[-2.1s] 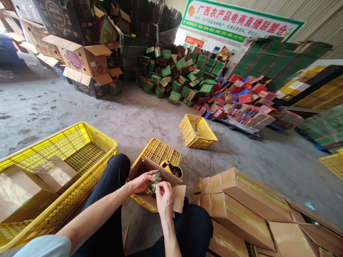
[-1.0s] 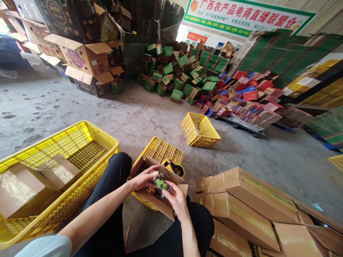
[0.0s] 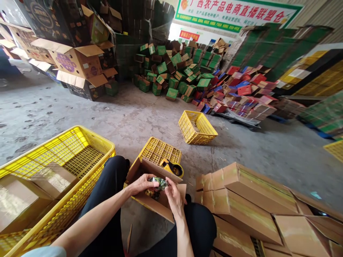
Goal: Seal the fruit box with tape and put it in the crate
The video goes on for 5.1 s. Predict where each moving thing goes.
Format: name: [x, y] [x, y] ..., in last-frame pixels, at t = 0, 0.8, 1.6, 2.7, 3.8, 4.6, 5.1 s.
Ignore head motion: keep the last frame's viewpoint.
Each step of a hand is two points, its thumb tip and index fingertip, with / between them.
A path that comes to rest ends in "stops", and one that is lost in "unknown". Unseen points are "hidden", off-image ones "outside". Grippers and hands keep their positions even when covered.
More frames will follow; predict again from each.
left hand: [159, 185]/[160, 184] [158, 180]/[161, 176] [157, 183]/[160, 177] [158, 184]/[157, 181] [157, 180]/[158, 175] [158, 180]/[161, 178] [158, 184]/[160, 179]
right hand: [167, 185]/[165, 179] [167, 187]/[166, 182] [172, 187]/[170, 178] [162, 189]/[167, 177] [167, 187]/[173, 175] [165, 188]/[164, 183] [162, 189]/[168, 177]

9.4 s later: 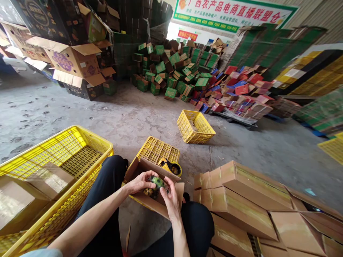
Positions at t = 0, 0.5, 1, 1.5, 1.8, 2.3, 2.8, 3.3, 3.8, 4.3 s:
green spotted fruit in clear plastic wrap: [158, 183] [161, 186] [160, 182] [161, 184] [158, 182] [159, 183] [158, 182] [159, 186] [156, 190] [157, 186]
left hand: [156, 187]/[158, 177] [157, 185]/[159, 178] [156, 181]/[158, 175] [155, 178]/[157, 171] [155, 179]/[156, 172] [155, 182]/[158, 175] [157, 182]/[162, 180] [158, 191]/[163, 183] [157, 184]/[161, 185] [154, 174]/[158, 179]

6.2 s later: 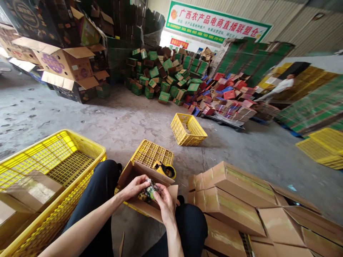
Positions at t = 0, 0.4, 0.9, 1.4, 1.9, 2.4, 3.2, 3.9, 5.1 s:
left hand: [151, 183]/[149, 184] [153, 191]/[156, 188] [153, 190]/[155, 188] [151, 183]/[152, 182] [154, 193]/[154, 187] [151, 183]/[151, 179] [149, 179]/[150, 180] [151, 185]/[153, 186] [149, 180]/[154, 181]
right hand: [156, 191]/[156, 186] [161, 188]/[160, 187] [158, 190]/[157, 185] [158, 190]/[156, 190] [158, 189]/[156, 190] [155, 191]/[160, 179] [167, 185]/[159, 182] [165, 186]/[161, 188] [162, 186]/[159, 184]

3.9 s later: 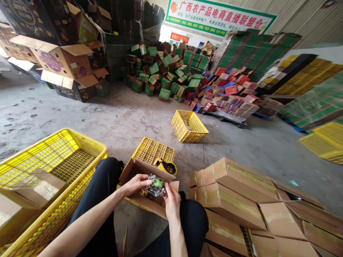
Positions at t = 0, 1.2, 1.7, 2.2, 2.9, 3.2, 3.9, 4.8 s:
green spotted fruit in clear plastic wrap: [156, 185] [155, 184] [155, 181] [157, 186] hidden hidden hidden [159, 195]
yellow-green spotted fruit in clear plastic wrap: hidden hidden hidden hidden [147, 183] [147, 182] [147, 183] [154, 174]
left hand: [152, 181]/[154, 182] [150, 176]/[155, 178] [151, 181]/[152, 179] [150, 179]/[152, 173] [146, 172]/[147, 170] [147, 173]/[147, 171] [147, 174]/[148, 172] [151, 180]/[155, 172]
right hand: [166, 183]/[162, 184] [163, 182]/[160, 180] [163, 182]/[164, 174] [156, 187]/[161, 177] [157, 190]/[154, 187] [150, 188]/[148, 183] unknown

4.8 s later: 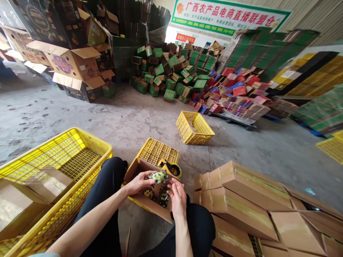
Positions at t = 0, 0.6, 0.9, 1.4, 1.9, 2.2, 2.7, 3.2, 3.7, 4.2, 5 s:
yellow-green spotted fruit in clear plastic wrap: [159, 176] [162, 182] [162, 182] [161, 181] [161, 180] [160, 182] [160, 178] [160, 182] stops
left hand: [155, 182]/[159, 174] [156, 184]/[159, 180] [155, 178]/[158, 178] [154, 174]/[153, 178] [154, 174]/[156, 175] [154, 175]/[154, 178] [154, 179]/[155, 174] [154, 183]/[155, 168] [154, 180]/[154, 176] stops
right hand: [173, 183]/[171, 178] [171, 184]/[170, 181] [171, 184]/[170, 181] [171, 184]/[170, 182] [171, 185]/[169, 183] [168, 186]/[167, 185] [173, 184]/[172, 176] [168, 185]/[170, 180] [167, 186]/[169, 178] [170, 185]/[170, 184] [171, 183]/[170, 176]

